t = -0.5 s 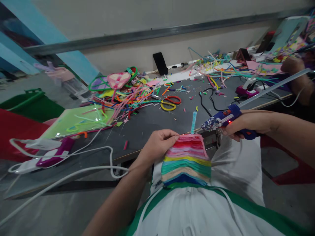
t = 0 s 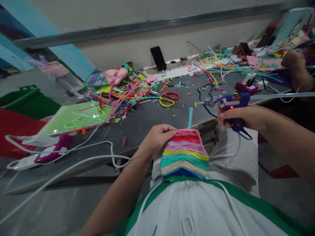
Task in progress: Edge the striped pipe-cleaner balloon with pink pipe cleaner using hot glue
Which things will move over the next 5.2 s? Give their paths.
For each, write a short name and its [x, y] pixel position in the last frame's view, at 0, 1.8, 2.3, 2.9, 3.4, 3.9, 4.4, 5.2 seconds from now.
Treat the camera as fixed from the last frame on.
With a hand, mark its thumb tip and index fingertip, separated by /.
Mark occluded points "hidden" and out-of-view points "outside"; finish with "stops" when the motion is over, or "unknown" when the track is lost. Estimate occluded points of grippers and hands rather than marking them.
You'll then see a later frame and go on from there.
blue hot glue gun: [232, 104] [216, 138] [222, 144] [225, 143] [233, 150] [249, 117] [208, 116] [203, 121]
pink pipe cleaner: [187, 130] [184, 131] [187, 130] [187, 130] [187, 130] [193, 131] [194, 132] [195, 132]
left hand: [179, 132]/[179, 133] [177, 133]/[178, 135] [179, 132]/[179, 135] [179, 132]/[179, 134] [180, 133]/[180, 132] [183, 133]/[184, 134] [189, 133]/[189, 135] [191, 134]/[192, 135]
right hand: [218, 118]/[221, 121] [207, 146]/[210, 146] [213, 150]/[214, 151] [217, 149]/[219, 150] [222, 158]/[225, 158] [229, 124]/[229, 117] [205, 125]/[201, 120] [199, 132]/[205, 124]

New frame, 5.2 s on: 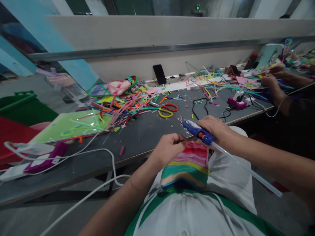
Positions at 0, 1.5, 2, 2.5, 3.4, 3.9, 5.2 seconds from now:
striped pipe-cleaner balloon: [186, 167] [191, 164] [191, 164] [171, 153] [155, 134] [156, 137] [157, 143]
blue hot glue gun: [198, 132] [190, 122] [188, 123] [181, 114] [175, 98] [184, 115] [190, 123]
pink pipe cleaner: [192, 142] [197, 139] [196, 139] [176, 129] [167, 126] [168, 129] [173, 132]
left hand: [188, 144]/[189, 145] [197, 141]/[195, 138] [194, 141]/[194, 139] [169, 136]/[168, 139] [159, 122]/[158, 123] [162, 120]/[164, 121] [161, 125]/[168, 125]
right hand: [195, 142]/[200, 134] [201, 137]/[199, 136] [198, 139]/[197, 138] [183, 128]/[184, 124] [169, 106]/[170, 104] [180, 121]/[179, 116] [183, 130]/[184, 126]

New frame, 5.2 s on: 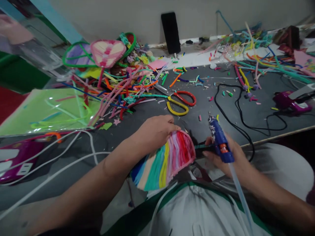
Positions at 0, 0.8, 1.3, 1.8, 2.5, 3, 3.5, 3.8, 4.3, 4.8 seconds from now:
striped pipe-cleaner balloon: [164, 161] [164, 155] [169, 142] stops
blue hot glue gun: [220, 140] [211, 136] [215, 123] [227, 141] [229, 110] [216, 147] [215, 139] [212, 138] [219, 136] [225, 110]
pink pipe cleaner: [184, 132] [185, 123] [185, 123] [185, 123] [185, 123] [191, 123] [193, 123] [192, 122] [191, 126] [202, 123]
left hand: [171, 132]/[181, 131] [139, 141]/[141, 125] [137, 126]/[133, 105] [163, 79]/[162, 63] [183, 111]/[188, 112] [189, 111]/[199, 113] [193, 114]/[197, 117] [192, 114]/[192, 117] [186, 122]/[190, 123] [181, 128]/[190, 127]
right hand: [208, 151]/[209, 143] [207, 144]/[209, 143] [210, 137]/[208, 130] [218, 151]/[215, 143] [217, 123]/[216, 121] [216, 154]/[215, 148] [214, 145]/[212, 142] [212, 145]/[212, 142] [212, 142]/[212, 137] [218, 120]/[223, 114]

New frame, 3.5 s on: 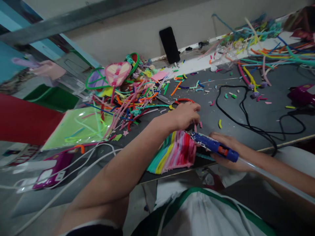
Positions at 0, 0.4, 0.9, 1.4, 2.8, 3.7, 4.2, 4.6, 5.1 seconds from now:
striped pipe-cleaner balloon: [171, 152] [171, 152] [171, 152] [171, 152] [166, 144] stops
blue hot glue gun: [216, 147] [212, 146] [218, 145] [226, 115] [234, 122] stops
pink pipe cleaner: [195, 129] [193, 129] [191, 134] [196, 133] [199, 125] [194, 123] [192, 125] [192, 125] [184, 127]
left hand: [193, 121]/[198, 124] [191, 122]/[191, 125] [184, 131]/[189, 131] [176, 139]/[185, 138] [194, 162]/[196, 149] [186, 160]/[189, 147] [181, 152]/[194, 143] stops
right hand: [214, 154]/[212, 151] [213, 154]/[212, 151] [211, 151]/[211, 146] [219, 126]/[224, 119] [200, 131]/[202, 135] [194, 133]/[193, 130] [194, 132]/[192, 132] [195, 133]/[192, 133] [187, 132]/[187, 135]

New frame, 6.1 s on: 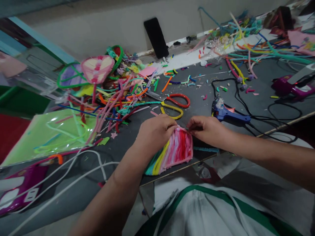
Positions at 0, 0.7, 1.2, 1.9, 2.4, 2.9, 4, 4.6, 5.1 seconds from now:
striped pipe-cleaner balloon: [164, 151] [165, 151] [166, 150] [165, 146] stops
pink pipe cleaner: [181, 128] [179, 128] [180, 127] [184, 120] [186, 128] [186, 129] [185, 127] stops
left hand: [176, 127]/[177, 127] [175, 128]/[177, 127] [174, 127]/[177, 124] [158, 115]/[167, 98] [177, 130]/[187, 128] [178, 132]/[187, 130] [181, 129]/[183, 129] stops
right hand: [192, 133]/[186, 130] [194, 136]/[189, 138] [195, 137]/[187, 136] [197, 138]/[186, 136] [201, 136]/[191, 133] [203, 140]/[193, 135] [203, 141]/[191, 136] [203, 135]/[191, 136] [200, 139]/[188, 135]

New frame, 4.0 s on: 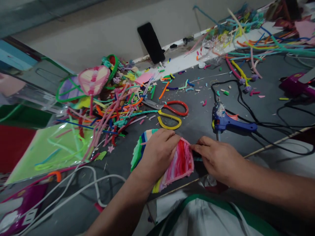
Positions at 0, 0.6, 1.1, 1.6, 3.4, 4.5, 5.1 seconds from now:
pink pipe cleaner: [184, 140] [183, 140] [182, 140] [175, 137] [180, 140] [177, 140] [177, 140]
left hand: [178, 142]/[181, 141] [177, 142]/[180, 142] [177, 141]/[181, 142] [165, 137]/[170, 136] unknown
right hand: [204, 155]/[190, 149] [203, 148]/[190, 149] [201, 152]/[187, 148] unknown

